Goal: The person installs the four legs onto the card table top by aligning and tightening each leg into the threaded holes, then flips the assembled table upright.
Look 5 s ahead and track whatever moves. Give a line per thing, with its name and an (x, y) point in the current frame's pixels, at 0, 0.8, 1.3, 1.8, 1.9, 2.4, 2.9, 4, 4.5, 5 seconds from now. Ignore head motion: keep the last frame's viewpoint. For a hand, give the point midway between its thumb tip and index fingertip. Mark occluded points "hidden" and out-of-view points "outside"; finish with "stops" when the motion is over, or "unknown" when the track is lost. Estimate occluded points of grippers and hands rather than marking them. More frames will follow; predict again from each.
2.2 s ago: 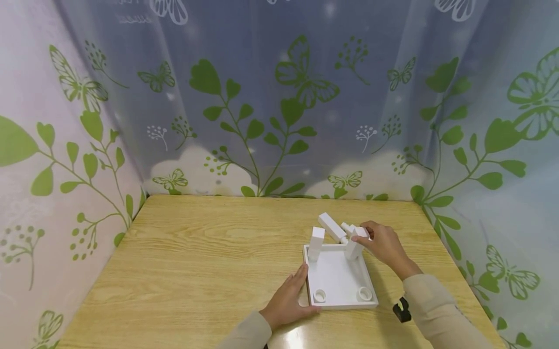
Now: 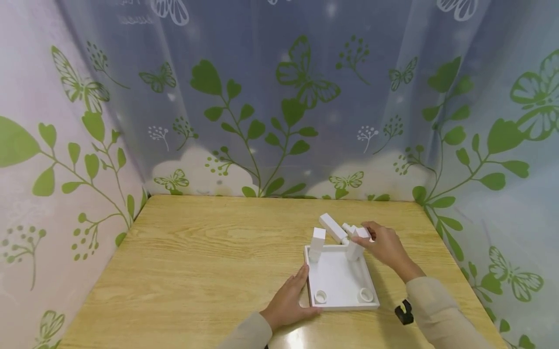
white square table leg: (351, 229) (351, 229) (370, 239) (370, 235) (371, 232) (390, 229) (394, 250) (351, 286) (346, 280) (338, 282)
right hand: (354, 227) (369, 237) (368, 243) (370, 241) (373, 240) (391, 237) (398, 253) (357, 280) (344, 268) (330, 269)

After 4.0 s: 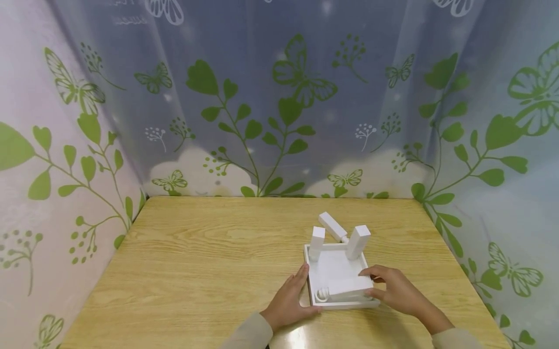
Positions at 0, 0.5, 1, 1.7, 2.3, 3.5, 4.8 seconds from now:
white square table leg: (348, 288) (340, 282) (333, 283) (331, 286) stops
right hand: (357, 279) (344, 267) (329, 268) (324, 273) (324, 274) (323, 281) (325, 280)

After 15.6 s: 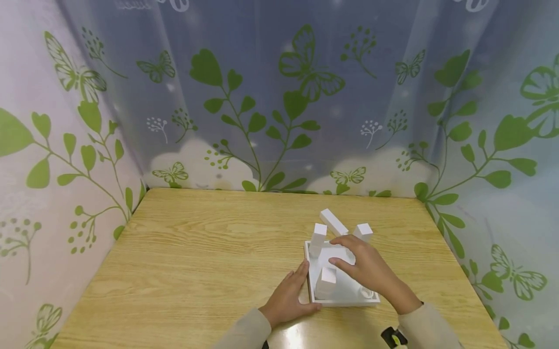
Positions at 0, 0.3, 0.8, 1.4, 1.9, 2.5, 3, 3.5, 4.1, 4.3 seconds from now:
white square table leg: (335, 223) (335, 223) (335, 223) (335, 223) (335, 223) (335, 223) (331, 221) (327, 221) (332, 196) (336, 192)
right hand: (327, 247) (339, 231) (356, 209) (349, 216) (338, 192) (322, 203) (327, 216) (329, 220) (334, 193) (336, 189)

